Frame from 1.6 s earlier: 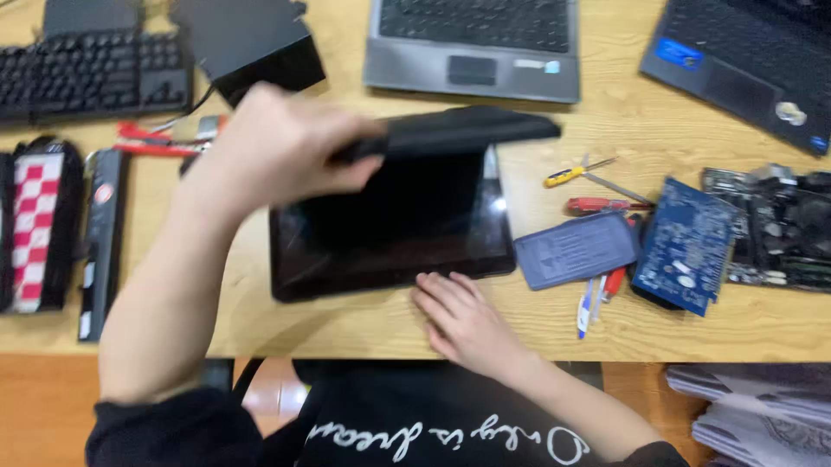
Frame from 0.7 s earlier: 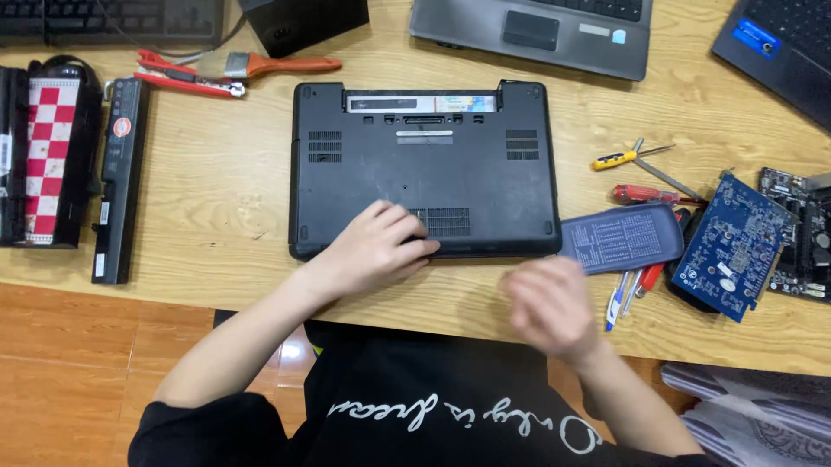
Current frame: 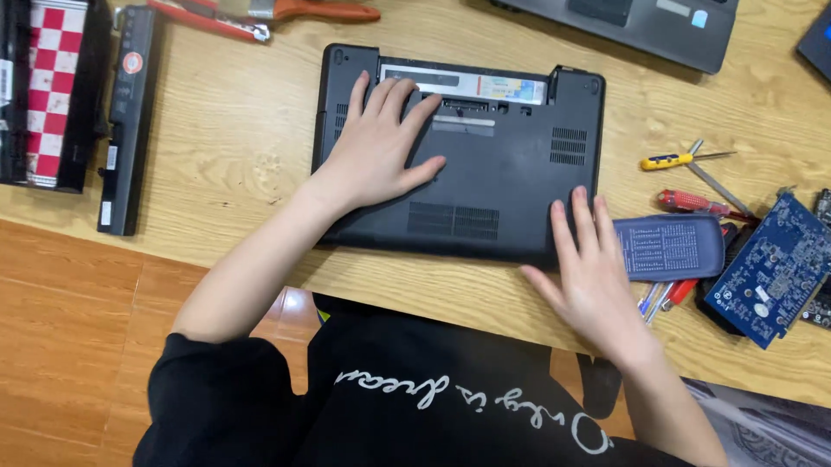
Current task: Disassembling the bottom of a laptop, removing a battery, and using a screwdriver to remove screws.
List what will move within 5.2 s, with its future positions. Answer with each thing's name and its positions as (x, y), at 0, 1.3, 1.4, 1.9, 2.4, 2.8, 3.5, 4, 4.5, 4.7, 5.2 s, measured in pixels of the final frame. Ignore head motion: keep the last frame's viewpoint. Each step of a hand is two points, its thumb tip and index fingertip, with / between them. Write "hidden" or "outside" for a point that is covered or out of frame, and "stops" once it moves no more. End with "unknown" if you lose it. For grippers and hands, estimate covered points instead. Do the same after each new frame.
black laptop: (457, 158) (455, 183) (453, 177) (448, 187) (445, 176) (462, 177) stops
wide black laptop battery with stickers: (9, 91) (9, 91) (9, 91) (9, 91) (256, 124) (399, 143) (661, 228) (696, 238) stops
red and white checkered folding box: (62, 91) (62, 91) (62, 91) (62, 91) (62, 91) (62, 91) (62, 91) (67, 98) (115, 77) (321, 107) (495, 219)
left hand: (439, 160)/(432, 92) (347, 141)/(320, 89) (344, 140)/(320, 88) (314, 140)/(294, 108) unknown
right hand: (523, 271)/(556, 205) (565, 255)/(567, 236) (560, 256)/(564, 233) (546, 268)/(554, 232) (527, 269)/(535, 228) (527, 259)/(549, 213) (644, 267)/(685, 242) (667, 270)/(704, 254) (466, 300)/(467, 233) (475, 294)/(480, 228) (495, 283)/(512, 202)

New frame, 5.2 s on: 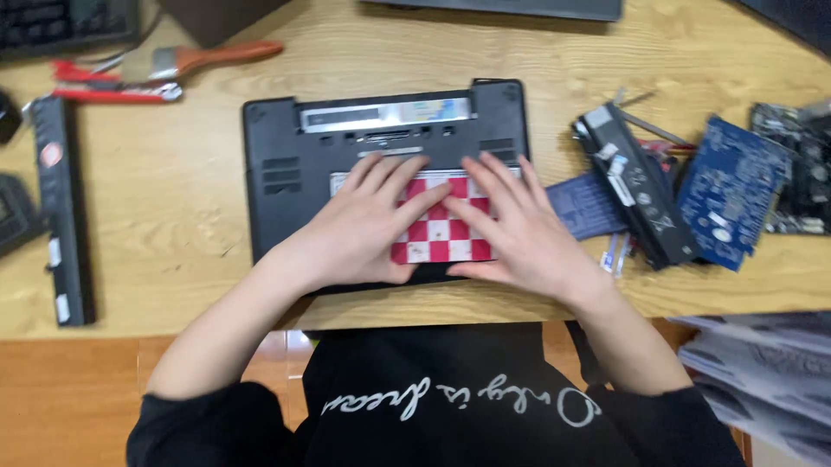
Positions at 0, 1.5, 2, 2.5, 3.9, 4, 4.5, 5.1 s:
red and white checkered folding box: (428, 217) (435, 220) (439, 222) (432, 229) (410, 232) (410, 232) (409, 217) (420, 201)
left hand: (407, 267)/(441, 182) (360, 276)/(379, 177) (368, 278)/(384, 182) (362, 281)/(347, 172) (351, 287)/(338, 170) (352, 286)/(342, 172) (343, 278)/(334, 165) (412, 262)/(443, 176)
right hand: (451, 276)/(447, 192) (423, 281)/(394, 188) (408, 272)/(381, 210) (387, 282)/(348, 196) (465, 284)/(423, 201) (471, 282)/(425, 199) (499, 279)/(457, 180) (502, 258)/(493, 152)

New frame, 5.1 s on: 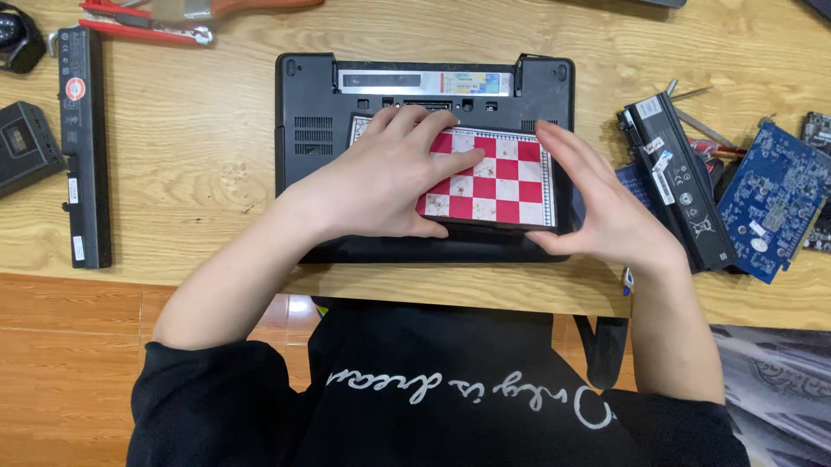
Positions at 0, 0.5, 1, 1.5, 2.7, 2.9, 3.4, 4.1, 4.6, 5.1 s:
red and white checkered folding box: (454, 175) (457, 167) (462, 165) (441, 166) (433, 164) (430, 154) (432, 149) (442, 146) stops
left hand: (438, 238)/(480, 152) (431, 216)/(473, 146) (435, 197)/(471, 133) (444, 168)/(461, 125) (412, 90)/(436, 85) (371, 119)/(399, 85) (377, 88)/(378, 65) (348, 58)/(347, 59) (343, 57)/(340, 55) unknown
right hand: (530, 242)/(536, 132) (525, 238)/(530, 135) (521, 236)/(547, 119) (516, 185)/(556, 117) (529, 127)/(533, 118) (519, 113)/(524, 103) (531, 81)/(540, 68) (543, 48)/(553, 15) (542, 87)/(534, 71) (545, 89)/(544, 63)

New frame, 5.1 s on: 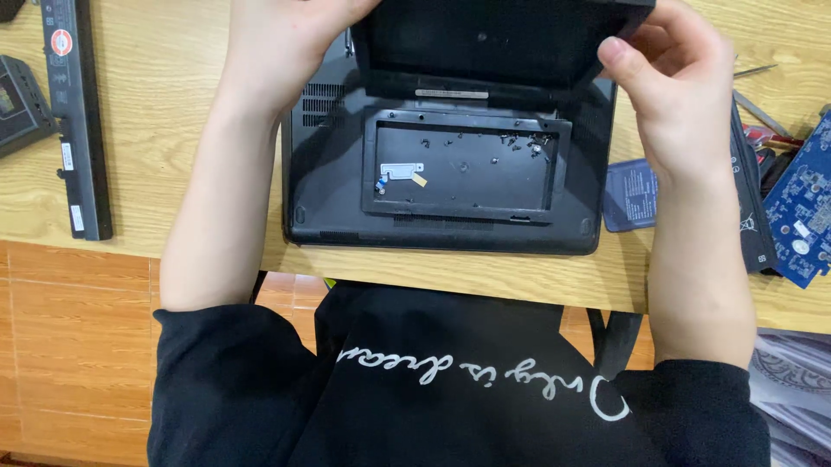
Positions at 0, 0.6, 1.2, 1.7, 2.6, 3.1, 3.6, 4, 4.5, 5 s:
red and white checkered folding box: (478, 106) (506, 112) (490, 155) (602, 116) (586, 108) (579, 116) (535, 121) (513, 139) (489, 140) (487, 135)
right hand: (607, 47)/(610, 14) (624, 165)/(647, 139) (579, 196)/(615, 119) (711, 169)/(700, 127) (721, 136)/(682, 115) (724, 133)/(689, 120) (668, 148)/(634, 103) (619, 160)/(645, 86) (580, 163)/(612, 97) (557, 205)/(576, 130)

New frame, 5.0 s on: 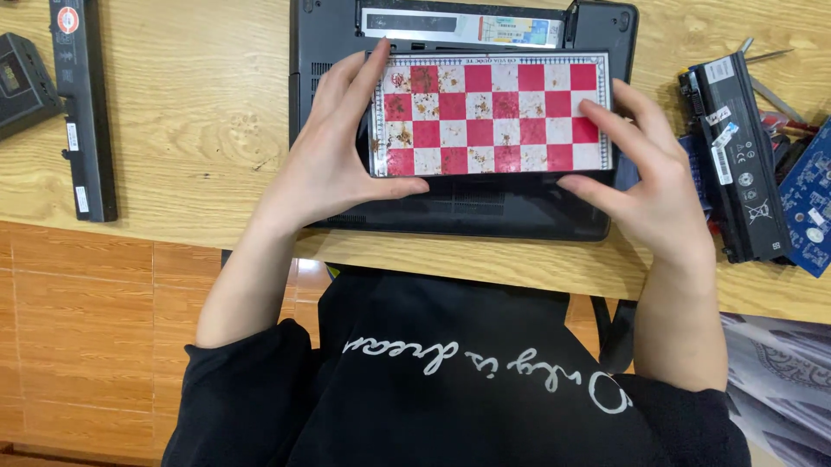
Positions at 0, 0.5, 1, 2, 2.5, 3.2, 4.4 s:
red and white checkered folding box: (491, 115) (489, 120) (482, 127) (482, 123) (485, 117) (485, 119) (501, 174)
left hand: (422, 195)/(381, 47) (420, 199)/(381, 55) (420, 202)/(378, 62) (422, 199)/(382, 65) (406, 152)/(382, 55) (412, 191)/(409, 93) (377, 232)/(382, 160)
right hand: (562, 188)/(583, 110) (562, 177)/(588, 122) (558, 172)/(574, 129) (555, 184)/(570, 129) (555, 178)/(573, 129) (560, 175)/(579, 124) (607, 225)/(612, 205)

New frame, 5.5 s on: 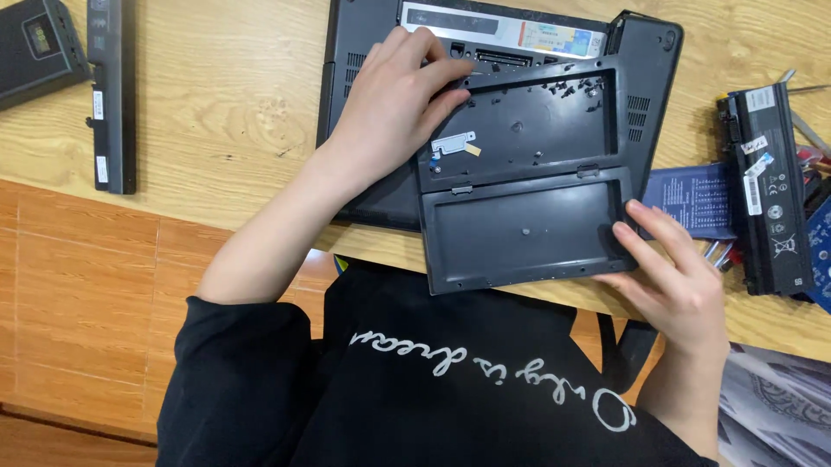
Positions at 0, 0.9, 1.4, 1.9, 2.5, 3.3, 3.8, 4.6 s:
red and white checkered folding box: (526, 178) (519, 183) (523, 179) (502, 173) (225, 143) (228, 123) (262, 96) (213, 126)
left hand: (465, 97)/(467, 68) (460, 203)/(470, 177) (461, 208)/(455, 195) (447, 207)/(446, 171) (148, 145)/(152, 110) (210, 81)/(214, 63) (290, 74)/(288, 31) (219, 229)/(218, 228)
right hand: (597, 275)/(621, 226) (579, 197)/(581, 163) (583, 188)/(594, 172) (630, 201)/(633, 169) (585, 225)/(589, 186) (568, 242)/(564, 191) (561, 238)/(564, 194) (692, 333)/(665, 323)

